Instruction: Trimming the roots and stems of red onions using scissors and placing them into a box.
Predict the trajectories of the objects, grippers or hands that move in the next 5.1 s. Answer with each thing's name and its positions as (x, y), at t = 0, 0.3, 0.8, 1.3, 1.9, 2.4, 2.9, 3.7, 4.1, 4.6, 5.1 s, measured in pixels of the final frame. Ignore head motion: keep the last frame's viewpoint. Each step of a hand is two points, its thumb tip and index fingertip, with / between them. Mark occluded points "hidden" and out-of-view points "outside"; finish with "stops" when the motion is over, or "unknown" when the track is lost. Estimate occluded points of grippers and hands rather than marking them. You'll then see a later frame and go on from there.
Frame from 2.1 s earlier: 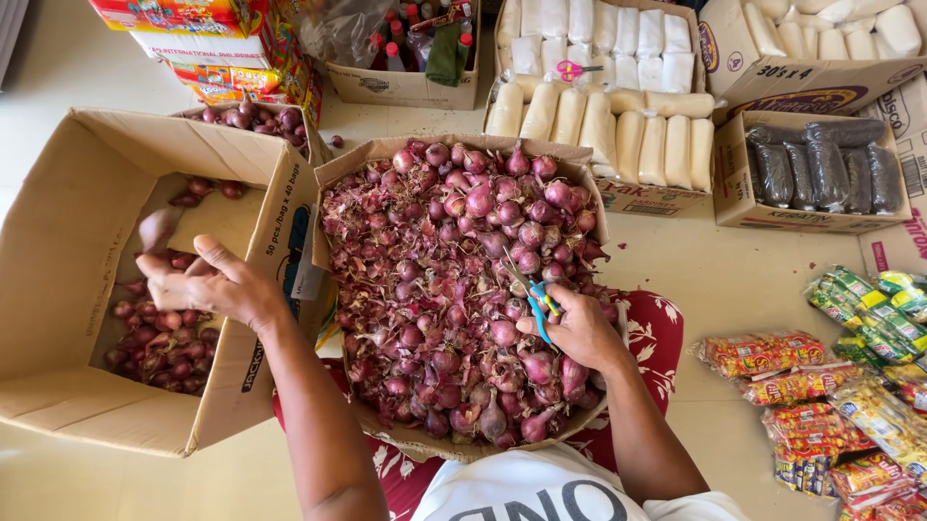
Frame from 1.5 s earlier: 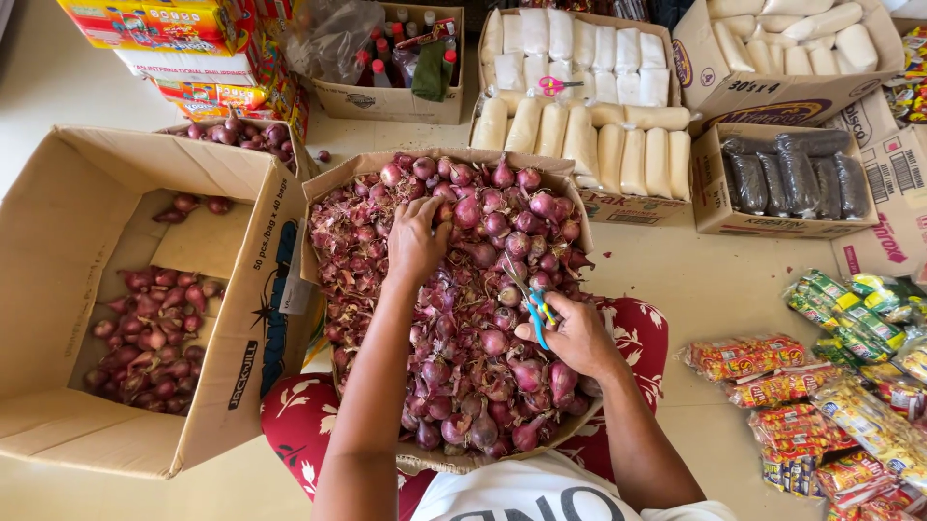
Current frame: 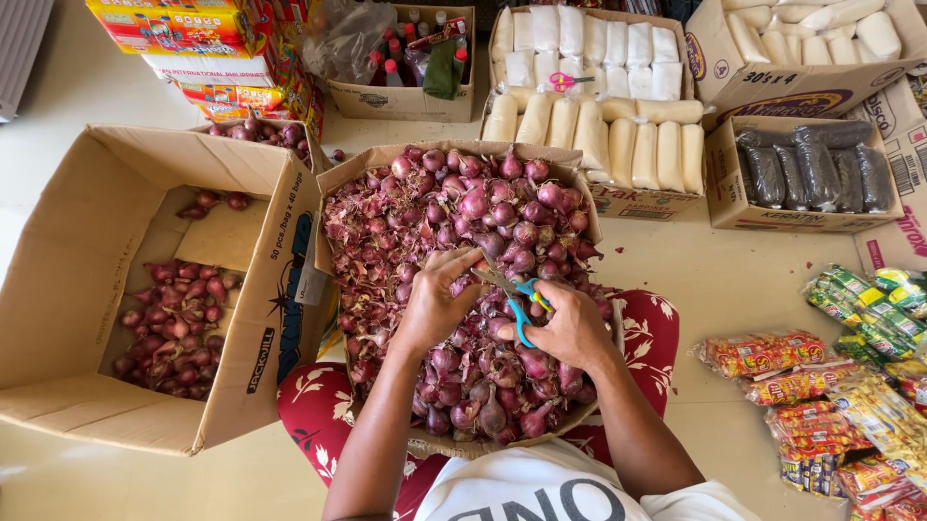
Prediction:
blue-handled scissors: (519, 294) (514, 296) (511, 296) (514, 294) (489, 300) (484, 303) (514, 286) (509, 292) (513, 287) (514, 285) (527, 269)
red onion: (481, 269) (478, 272) (460, 277) (468, 296) (444, 282) (449, 290) (177, 299) hidden hidden hidden hidden
red onion: hidden hidden hidden hidden hidden hidden hidden (412, 265) (476, 297) (472, 306) (474, 288)
left hand: (484, 289)/(481, 252) (473, 293)/(479, 254) (474, 299)/(462, 265) (474, 314)/(459, 288) (463, 295)/(435, 280) (465, 309)/(446, 277) (253, 283)/(172, 267) (433, 273)/(419, 264) (489, 315)/(485, 283) (465, 293)/(464, 293) (478, 307)/(476, 275)
right hand: (512, 329)/(527, 304) (508, 328)/(523, 302) (516, 321)/(517, 309) (524, 314)/(522, 310) (486, 332)/(503, 319) (482, 331)/(495, 324) (508, 312)/(513, 303) (503, 325)/(509, 308) (497, 311)/(506, 280) (497, 316)/(508, 287) (499, 302)/(506, 283)

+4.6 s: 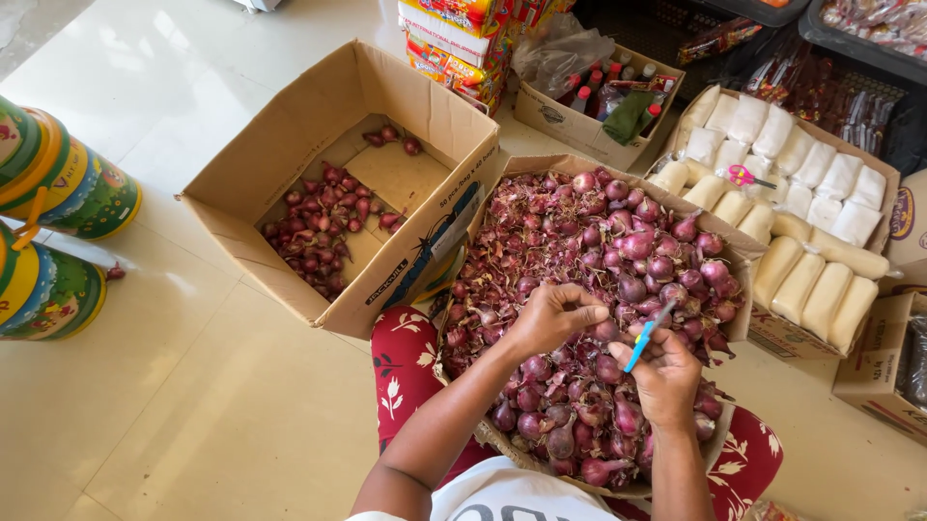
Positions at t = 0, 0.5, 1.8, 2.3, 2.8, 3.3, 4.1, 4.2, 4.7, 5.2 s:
blue-handled scissors: (647, 331) (671, 324) (611, 337) (617, 326) (607, 336) (615, 341) (651, 337) (666, 333) (673, 333) (660, 331)
red onion: (605, 329) (624, 314) (592, 289) (598, 296) (589, 300) (593, 294) (450, 204) hidden hidden hidden
left hand: (607, 314)/(603, 313) (622, 332)/(631, 303) (595, 306)/(594, 275) (600, 314)/(601, 285) (599, 316)/(587, 295) (597, 314)/(592, 279) (464, 207)/(461, 194) (425, 204)/(377, 163) (586, 265)/(591, 253) (601, 258)/(604, 234)
right hand: (616, 350)/(639, 330) (626, 339)/(641, 325) (591, 366)/(593, 358) (592, 349)/(604, 356) (602, 354)/(604, 354) (588, 363)/(611, 366) (619, 354)/(630, 350) (632, 350)/(642, 344) (642, 355)/(645, 346) (628, 352)/(640, 341)

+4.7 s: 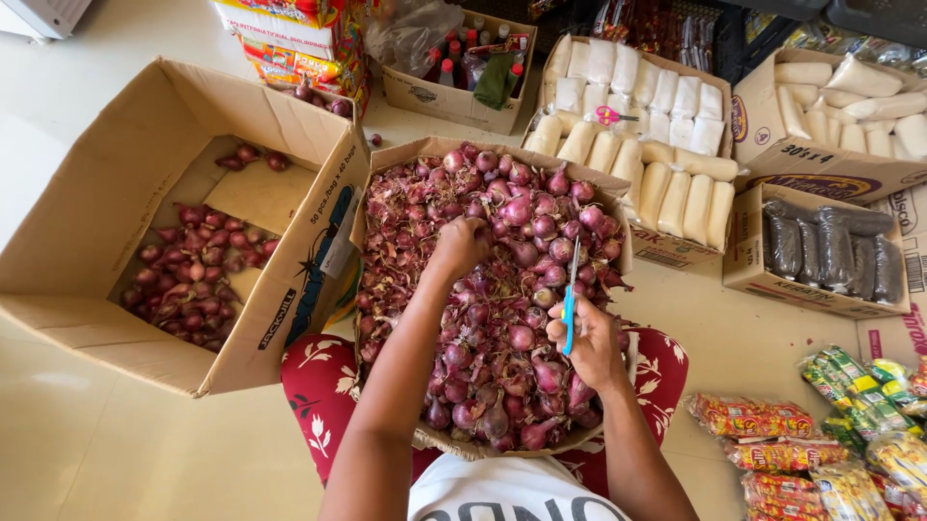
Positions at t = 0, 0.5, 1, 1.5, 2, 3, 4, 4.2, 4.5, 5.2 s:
blue-handled scissors: (569, 295) (558, 296) (524, 303) (528, 301) (524, 307) (525, 307) (534, 303) (539, 303) stops
red onion: (482, 233) (480, 243) (496, 261) (494, 270) (496, 262) (497, 271) (480, 275) (409, 268) hidden hidden
left hand: (486, 248)/(487, 235) (486, 244)/(485, 218) (472, 241)/(497, 267) (475, 252)/(495, 277) (485, 266)/(493, 246) (494, 285)/(492, 254) (485, 290)/(484, 261) (395, 270)/(413, 254) (370, 300)/(380, 288) (425, 297)/(415, 271)
right hand: (546, 325)/(550, 314) (534, 326)/(544, 310) (510, 330)/(532, 314) (525, 321)/(536, 320) (515, 332)/(535, 320) (520, 331)/(535, 323) (534, 321)/(530, 314) (540, 327)/(543, 314) (542, 317)/(539, 309) (543, 315)/(541, 314)

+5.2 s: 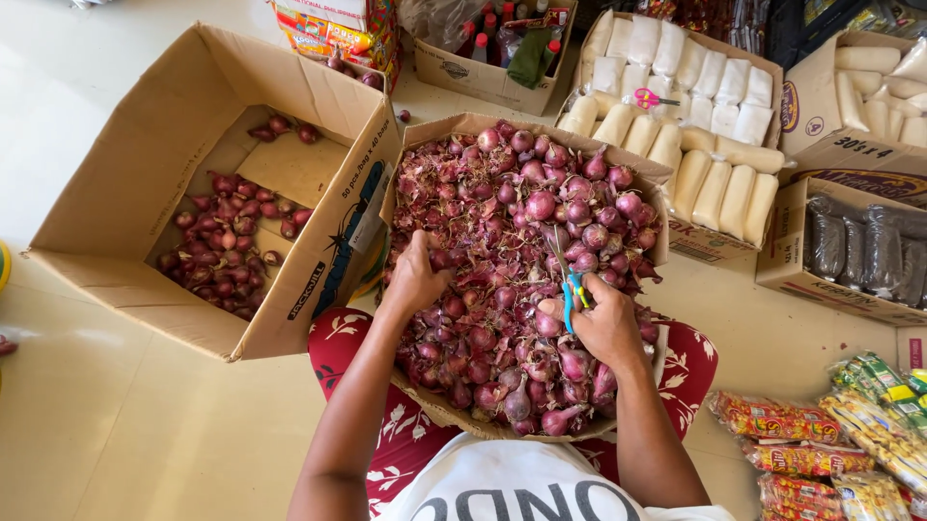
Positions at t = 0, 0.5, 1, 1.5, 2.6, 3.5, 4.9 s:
blue-handled scissors: (569, 281) (567, 281) (568, 287) (563, 286) (561, 280) (550, 304) (569, 284)
red onion: (439, 259) (436, 253) (250, 204) hidden hidden hidden hidden
left hand: (448, 276)/(439, 249) (467, 262)/(452, 236) (316, 201)/(242, 163) (459, 273)/(454, 259) (518, 242)/(531, 232) (502, 232)/(523, 241) (519, 279)/(514, 262)
right hand: (569, 300)/(568, 299) (565, 297)/(565, 299) (560, 312)/(566, 307) (552, 322)/(557, 306) (555, 303)/(568, 293) (551, 319)/(557, 312) (549, 305)/(560, 302)

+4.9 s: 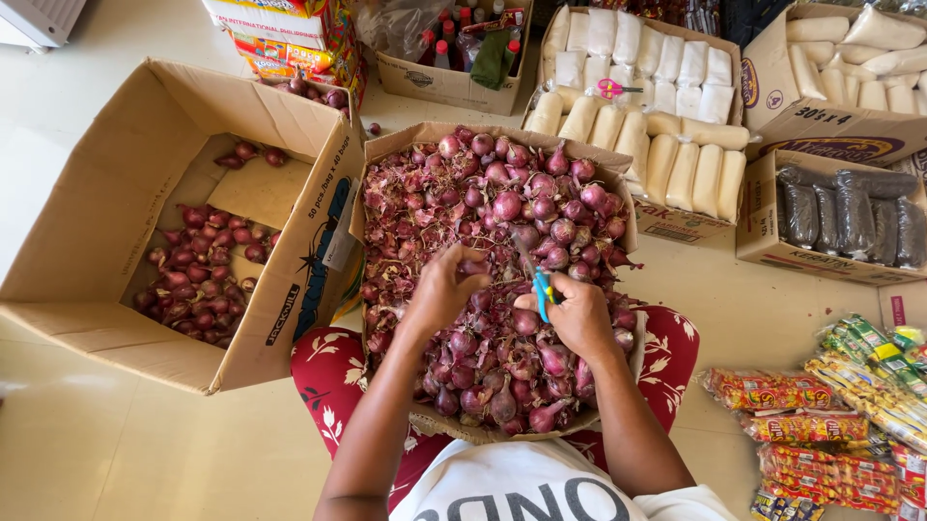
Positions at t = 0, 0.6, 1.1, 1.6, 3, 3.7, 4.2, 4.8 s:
blue-handled scissors: (537, 279) (546, 275) (540, 280) (541, 284) (509, 314) (510, 302) (549, 277) (551, 281)
red onion: hidden hidden hidden (420, 280) (471, 277) (471, 282) (244, 221) hidden
left hand: (489, 280)/(483, 263) (363, 280)/(363, 269) (379, 301)/(371, 294) (428, 294)/(427, 272) (471, 302)/(477, 262) (482, 305)/(465, 273) (276, 230)/(221, 208) (406, 251)/(401, 236)
right hand: (520, 302)/(531, 298) (529, 305)/(543, 288) (535, 303)/(537, 285) (539, 310)/(540, 289) (508, 326)/(516, 318) (519, 317)/(530, 316) (524, 303)/(544, 300) (544, 305)/(543, 297)

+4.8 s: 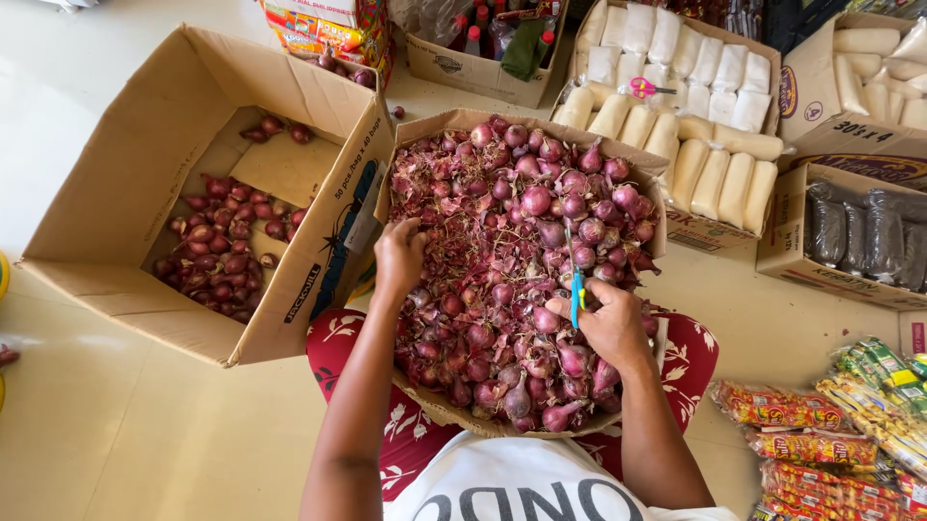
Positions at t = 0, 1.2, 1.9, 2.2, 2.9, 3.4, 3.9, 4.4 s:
blue-handled scissors: (577, 279) (554, 286) (549, 291) (548, 286) (546, 286) (553, 281) (550, 280) (580, 269)
red onion: hidden (502, 239) (503, 253) (507, 259) (513, 248) (517, 253) (507, 254) hidden
left hand: (429, 237)/(425, 222) (483, 247)/(498, 219) (505, 265)/(500, 241) (515, 276)/(509, 250) (505, 258)/(503, 234) (513, 268)/(506, 237) (508, 273)/(497, 243) (400, 242)/(389, 225)
right hand: (567, 302)/(567, 295) (548, 311)/(552, 298) (543, 319)/(555, 297) (545, 308)/(554, 294) (543, 305)/(557, 294) (555, 302)/(561, 297) (554, 298)/(561, 295) (550, 291)/(556, 278)

